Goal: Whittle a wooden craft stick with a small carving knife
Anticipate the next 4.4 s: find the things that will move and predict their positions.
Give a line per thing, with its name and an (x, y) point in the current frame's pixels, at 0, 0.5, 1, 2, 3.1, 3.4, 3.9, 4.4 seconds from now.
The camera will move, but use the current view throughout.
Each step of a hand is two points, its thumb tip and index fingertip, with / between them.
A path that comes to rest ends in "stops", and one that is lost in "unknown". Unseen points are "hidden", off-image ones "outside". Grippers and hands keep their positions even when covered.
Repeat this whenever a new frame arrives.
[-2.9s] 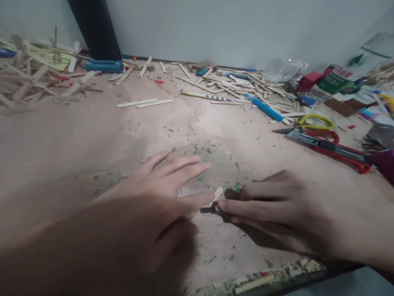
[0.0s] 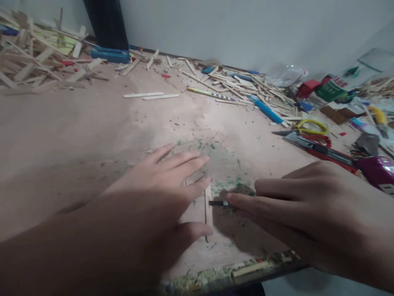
left hand: (212, 225)/(210, 183) (224, 230)/(208, 180) (221, 230)/(213, 176) (218, 232)/(214, 175) (222, 231)/(214, 174) (225, 236)/(213, 174) (225, 238)/(213, 174) (220, 229)/(216, 174)

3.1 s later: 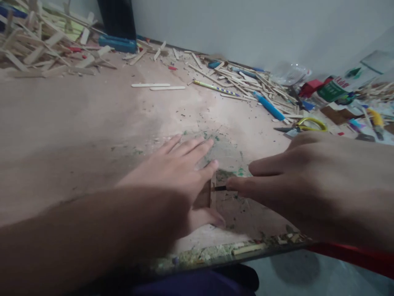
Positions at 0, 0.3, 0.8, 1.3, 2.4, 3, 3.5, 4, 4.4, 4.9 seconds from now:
left hand: (223, 215)/(217, 164) (226, 219)/(216, 164) (226, 220)/(216, 164) (222, 213)/(219, 163) (227, 219)/(215, 165) (232, 216)/(215, 163) (234, 216)/(215, 163) (229, 217)/(216, 162) (226, 217)/(216, 162) (225, 219)/(214, 163)
right hand: (250, 183)/(249, 202) (256, 193)/(230, 186) (255, 198)/(233, 190) (260, 188)/(243, 201) (253, 204)/(228, 191) (256, 189)/(234, 192) (253, 185)/(246, 198) (253, 186)/(249, 200) (252, 180)/(247, 196) (246, 195)/(230, 182)

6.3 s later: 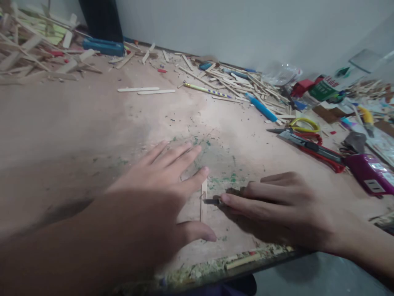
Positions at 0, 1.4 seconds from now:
small carving knife: (217, 201) (219, 190)
right hand: (235, 209)/(219, 199) (234, 201)/(220, 191)

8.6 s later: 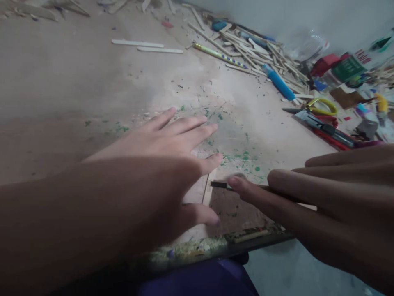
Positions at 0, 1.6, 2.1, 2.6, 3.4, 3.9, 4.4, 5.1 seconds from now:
left hand: (208, 208)/(214, 163) (215, 212)/(215, 163) (212, 213)/(213, 163) (220, 213)/(212, 162) (225, 217)/(215, 161) (217, 215)/(212, 163) (217, 219)/(214, 162) (218, 220)/(215, 158)
right hand: (273, 216)/(241, 201) (275, 194)/(249, 204) unknown

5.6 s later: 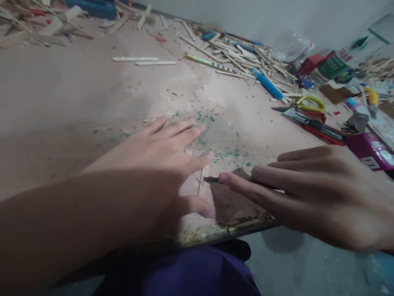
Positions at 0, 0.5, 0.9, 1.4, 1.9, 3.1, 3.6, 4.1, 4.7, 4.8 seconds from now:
small carving knife: (216, 180) (217, 180) (216, 180) (215, 180) (217, 176) (214, 181) (216, 189) stops
left hand: (208, 209)/(204, 158) (211, 212)/(206, 157) (209, 209)/(207, 155) (210, 212)/(207, 156) (207, 212)/(207, 156) (207, 216)/(206, 161) (209, 215)/(206, 158) (212, 218)/(211, 160) stops
right hand: (260, 191)/(225, 178) (265, 188)/(227, 177) (252, 195)/(224, 179) (236, 194)/(218, 183) (238, 184)/(219, 178) (232, 185)/(221, 186) (235, 192)/(226, 196) unknown

